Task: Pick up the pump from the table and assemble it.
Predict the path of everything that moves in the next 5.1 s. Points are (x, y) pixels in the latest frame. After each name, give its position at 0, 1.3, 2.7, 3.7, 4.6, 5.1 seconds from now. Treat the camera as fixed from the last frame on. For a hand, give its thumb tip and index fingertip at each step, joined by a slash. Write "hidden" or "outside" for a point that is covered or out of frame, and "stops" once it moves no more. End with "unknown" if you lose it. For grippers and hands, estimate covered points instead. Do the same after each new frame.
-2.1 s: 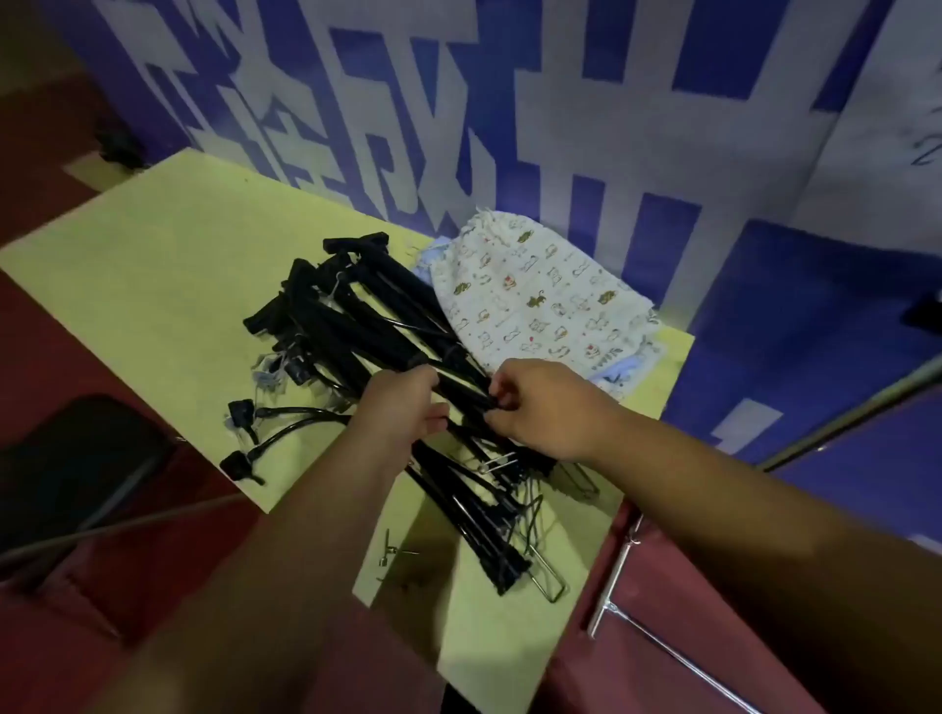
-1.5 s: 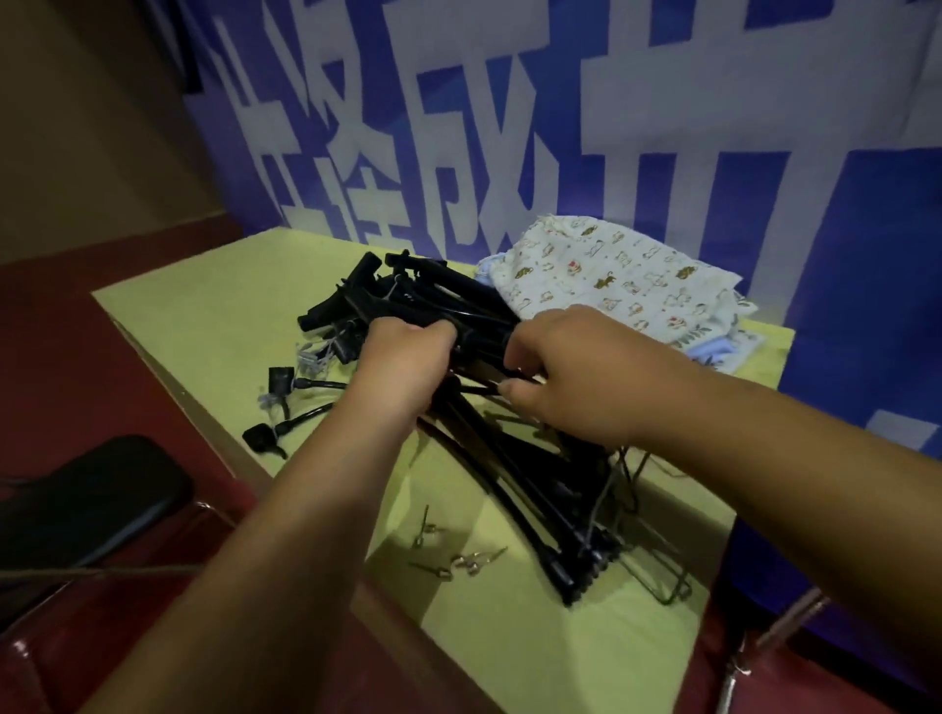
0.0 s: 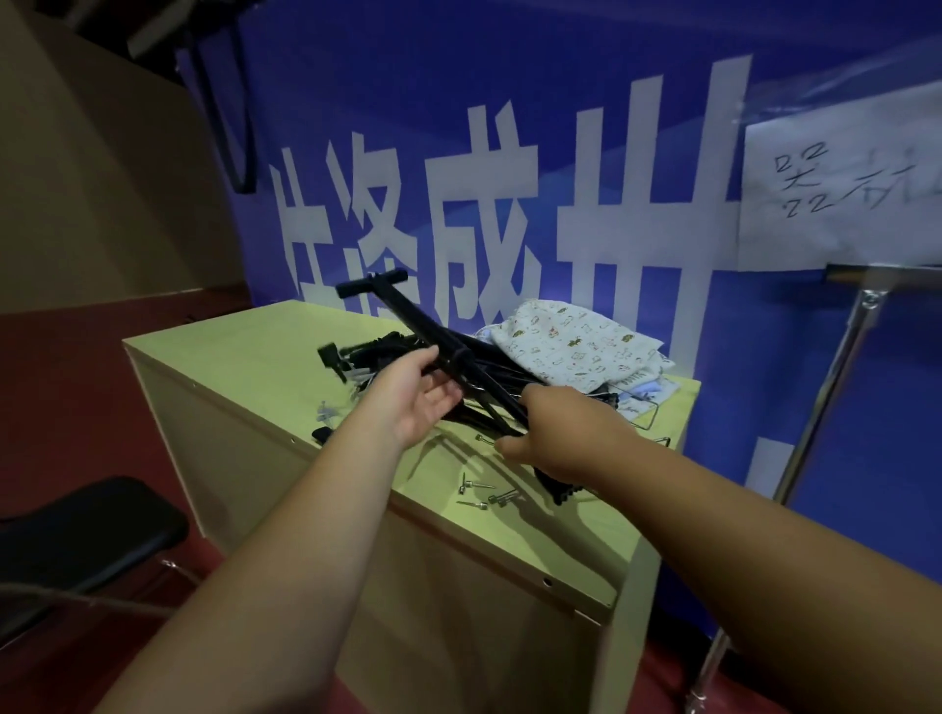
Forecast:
black hand pump: (459, 361) outside outside outside outside outside
left hand: (440, 355)/(452, 360) (898, 669)/(938, 686) (776, 612)/(789, 627) (791, 611)/(795, 611) (813, 640)/(787, 678) outside
right hand: (498, 441)/(528, 422) outside/(929, 572) (840, 647)/(864, 642) (763, 690)/(776, 662) (803, 692)/(787, 673) (859, 636)/(841, 646)

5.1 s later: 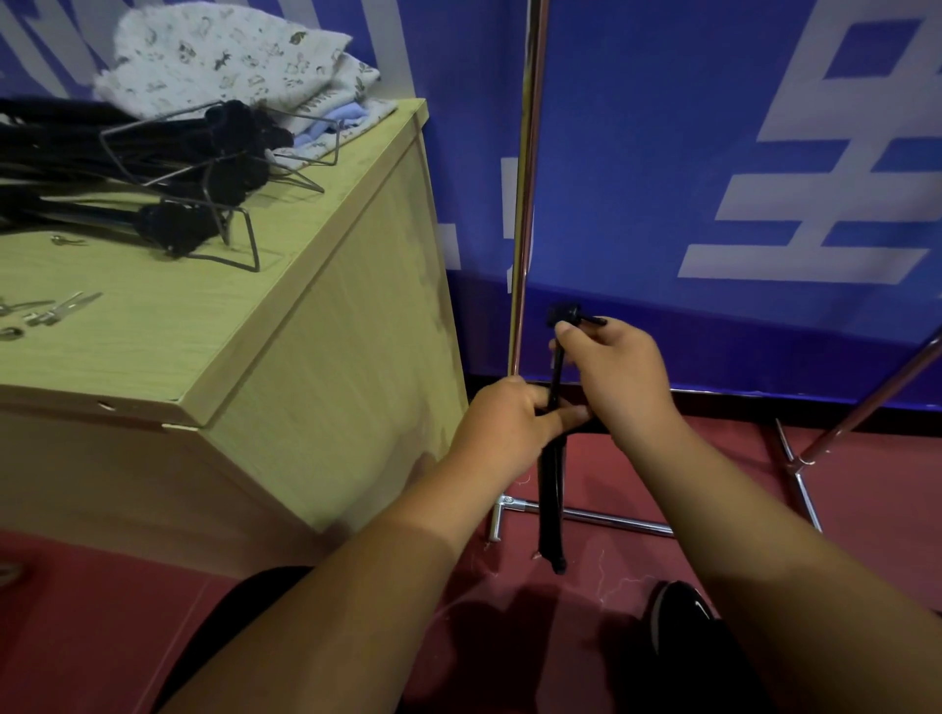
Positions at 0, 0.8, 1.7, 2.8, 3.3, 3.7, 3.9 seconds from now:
black hand pump: (552, 464) (512, 451) (225, 563) (301, 549) (434, 503) (481, 488) (504, 485)
small metal inflation needle: hidden hidden hidden (76, 209) (258, 221) (364, 238) (412, 263)
left hand: (586, 408)/(576, 407) (423, 294)/(429, 259) outside (28, 193)/(80, 166) (266, 236)/(283, 203) (370, 256)/(387, 224) (419, 280)/(433, 253)
right hand: (568, 322)/(556, 338) (436, 246)/(462, 298) (54, 275)/(118, 296) (197, 274)/(218, 309) (364, 261)/(351, 281) (463, 271)/(436, 285) (488, 293)/(464, 314)

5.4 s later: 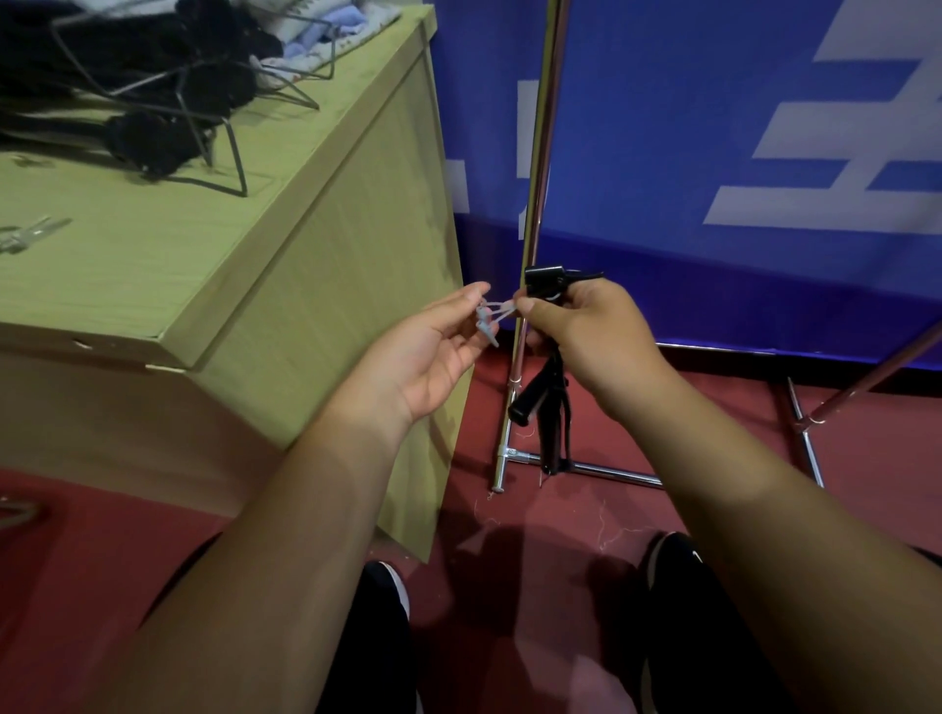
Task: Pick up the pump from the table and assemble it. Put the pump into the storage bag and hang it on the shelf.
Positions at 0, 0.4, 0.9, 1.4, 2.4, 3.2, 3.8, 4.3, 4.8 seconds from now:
black hand pump: (551, 409) (556, 394) (536, 380) (546, 305) (543, 259) outside outside outside outside
white patterned drawstring bag: (287, 9) (287, 9) (287, 9) (287, 9) (287, 9) (287, 9) outside outside outside
small metal inflation needle: (481, 306) (507, 272) hidden hidden hidden hidden hidden hidden hidden
left hand: (471, 296)/(488, 294) (578, 374)/(564, 354) (542, 309)/(520, 305) (504, 375)/(510, 415) (500, 357)/(512, 339) (369, 25)/outside (333, 1)/(283, 12) unknown
right hand: (526, 296)/(518, 306) (546, 266)/(534, 281) (530, 410)/(548, 391) (508, 319)/(525, 309) (504, 296)/(526, 256) outside outside outside outside

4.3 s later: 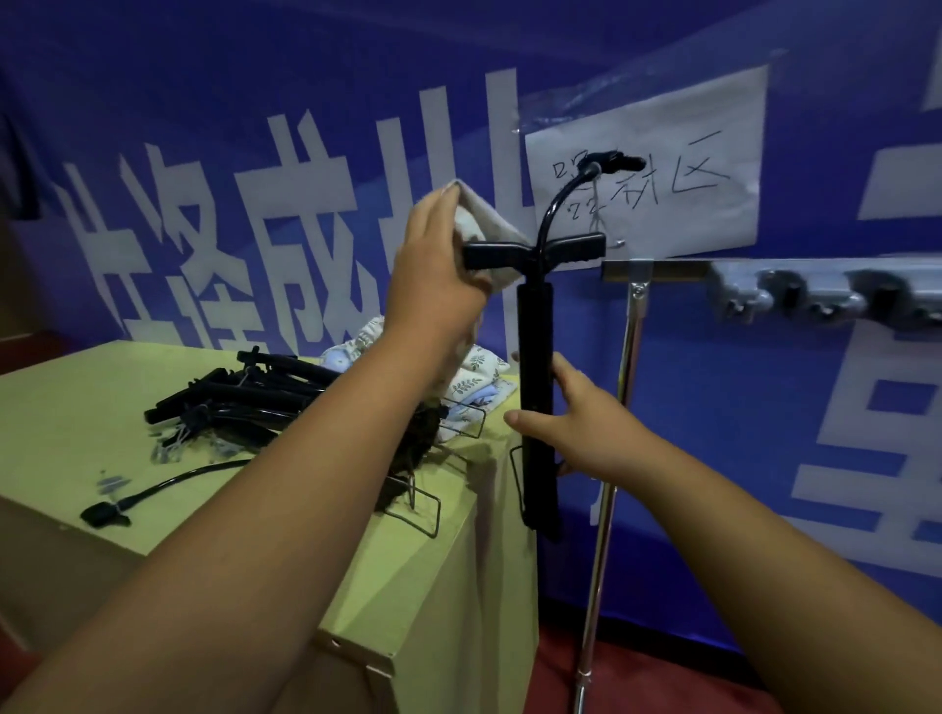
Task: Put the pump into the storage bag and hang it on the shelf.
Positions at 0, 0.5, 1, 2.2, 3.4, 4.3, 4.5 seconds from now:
black hand pump: (536, 383) (585, 380) (660, 536) (648, 674) (641, 693) (646, 616) (649, 613)
white patterned drawstring bag: (483, 250) (524, 350) (594, 543) (605, 691) outside outside outside
left hand: (484, 270)/(454, 185) (563, 262)/(515, 201) (596, 649)/(592, 518) (582, 640)/(591, 687) (573, 668)/(568, 677) (570, 694)/(568, 704) (573, 703)/(563, 705)
right hand: (509, 411)/(518, 362) (548, 418)/(552, 361) (619, 559)/(635, 527) (624, 684)/(631, 662) (619, 706)/(627, 683) (610, 632)/(629, 608) (617, 626)/(636, 600)

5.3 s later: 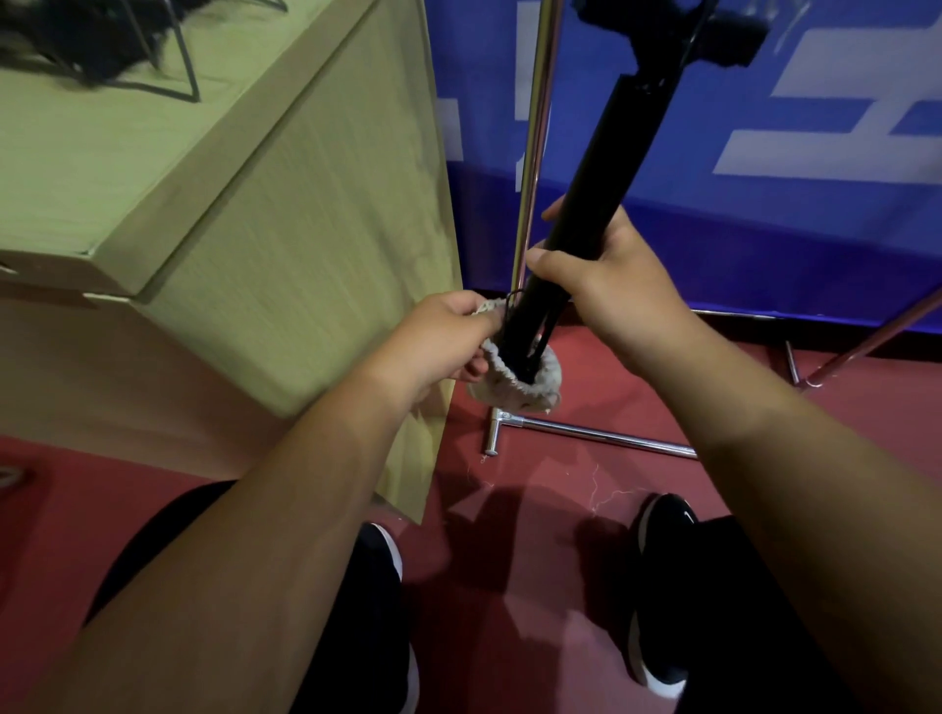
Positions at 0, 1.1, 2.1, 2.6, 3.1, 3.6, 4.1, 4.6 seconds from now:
black hand pump: (580, 228) (508, 332) (512, 346) (507, 344) (526, 395) (539, 390) (546, 390) (567, 382)
white patterned drawstring bag: (518, 380) (478, 369) (502, 390) (506, 401) (530, 437) (519, 434) (536, 436) (588, 465)
left hand: (504, 306)/(504, 324) (473, 244)/(485, 273) (443, 276)/(441, 281) (440, 272)/(459, 284) (509, 301)/(514, 275) (550, 289)/(539, 283) (541, 313)/(556, 286) (576, 248)/(579, 264)
right hand: (530, 253)/(547, 220) (514, 360)/(513, 350) (598, 361)/(603, 372) (602, 333)/(613, 352) (578, 272)/(577, 302) (546, 251)/(532, 301) (549, 271)/(533, 286) (608, 212)/(606, 236)

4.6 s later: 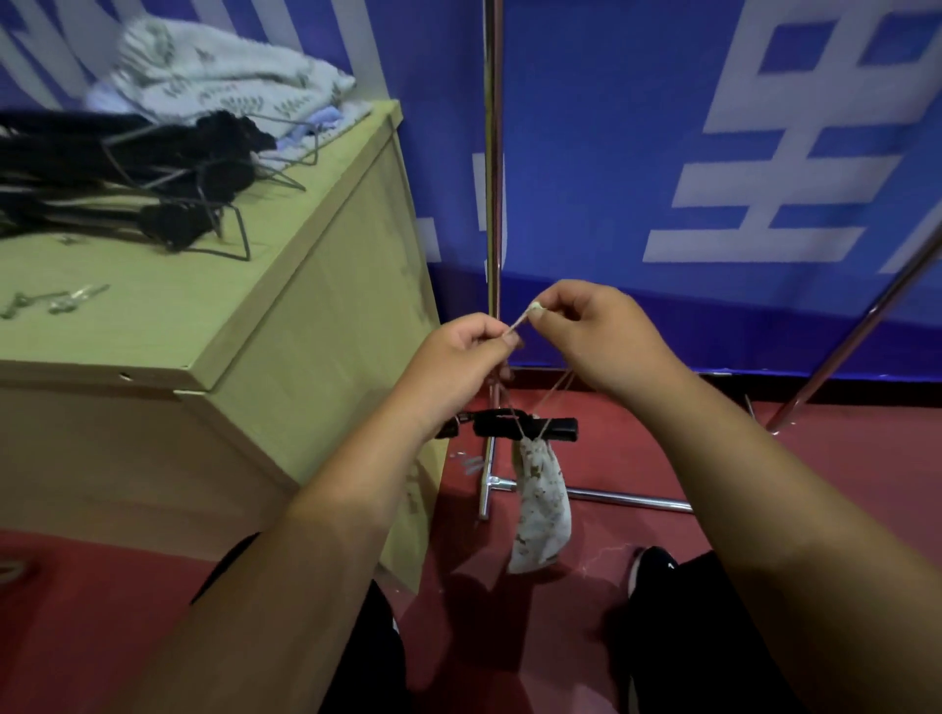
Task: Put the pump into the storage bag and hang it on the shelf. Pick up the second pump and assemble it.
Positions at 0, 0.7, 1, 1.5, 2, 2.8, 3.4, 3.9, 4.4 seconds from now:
black hand pump: (530, 439) (538, 261) (557, 181) (561, 190) (589, 201) (596, 166) stops
white patterned drawstring bag: (540, 504) (562, 338) (580, 240) (588, 224) (618, 248) (538, 147) stops
black hand pump: (103, 130) (103, 130) (103, 130) (103, 130) (103, 130) (103, 130) (88, 121) (84, 123) outside
left hand: (514, 335)/(519, 346) outside outside outside outside outside (3, 188)/(32, 166) outside outside
right hand: (533, 309)/(534, 326) outside outside outside outside (93, 117)/(101, 141) (111, 110)/(181, 139) (107, 112)/(157, 137) outside/(61, 49)

